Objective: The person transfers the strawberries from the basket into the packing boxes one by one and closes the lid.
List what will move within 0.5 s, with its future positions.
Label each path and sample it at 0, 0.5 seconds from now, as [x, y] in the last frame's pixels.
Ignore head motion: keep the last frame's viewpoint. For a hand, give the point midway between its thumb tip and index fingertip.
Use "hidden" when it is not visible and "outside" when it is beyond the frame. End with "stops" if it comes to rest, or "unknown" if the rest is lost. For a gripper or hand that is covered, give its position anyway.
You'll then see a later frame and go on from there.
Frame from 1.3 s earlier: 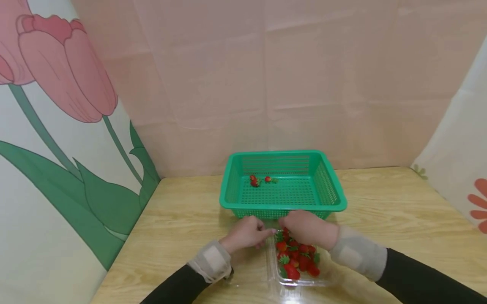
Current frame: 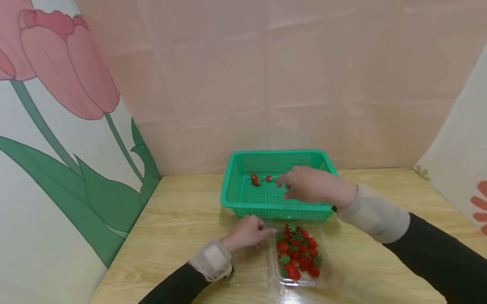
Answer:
right hand: [294, 196] [280, 170]

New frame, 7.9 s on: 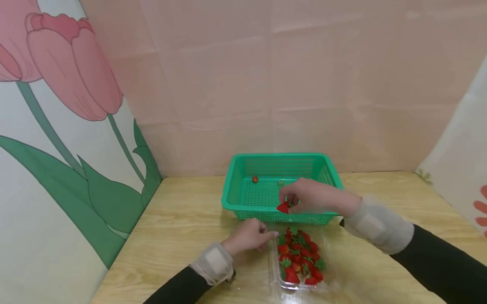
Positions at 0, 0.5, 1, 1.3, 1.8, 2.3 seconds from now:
red strawberry: hidden [297, 238] [305, 244] [306, 246] [310, 248] [310, 248]

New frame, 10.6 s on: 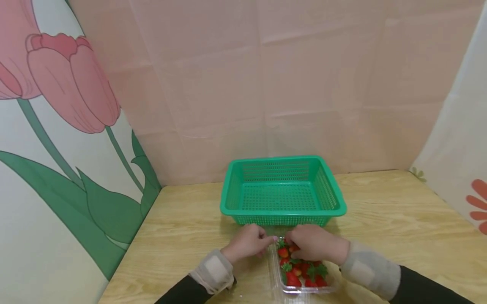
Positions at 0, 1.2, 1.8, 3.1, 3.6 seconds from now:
clear plastic clamshell box: [302, 264] [302, 264] [302, 264] [305, 278] [302, 280]
small red strawberry: [293, 248] [306, 265] stops
left hand: [283, 244] [262, 260] [245, 263] [244, 264] [237, 270]
right hand: [305, 254] [331, 237] [331, 232] [347, 252] [339, 249]

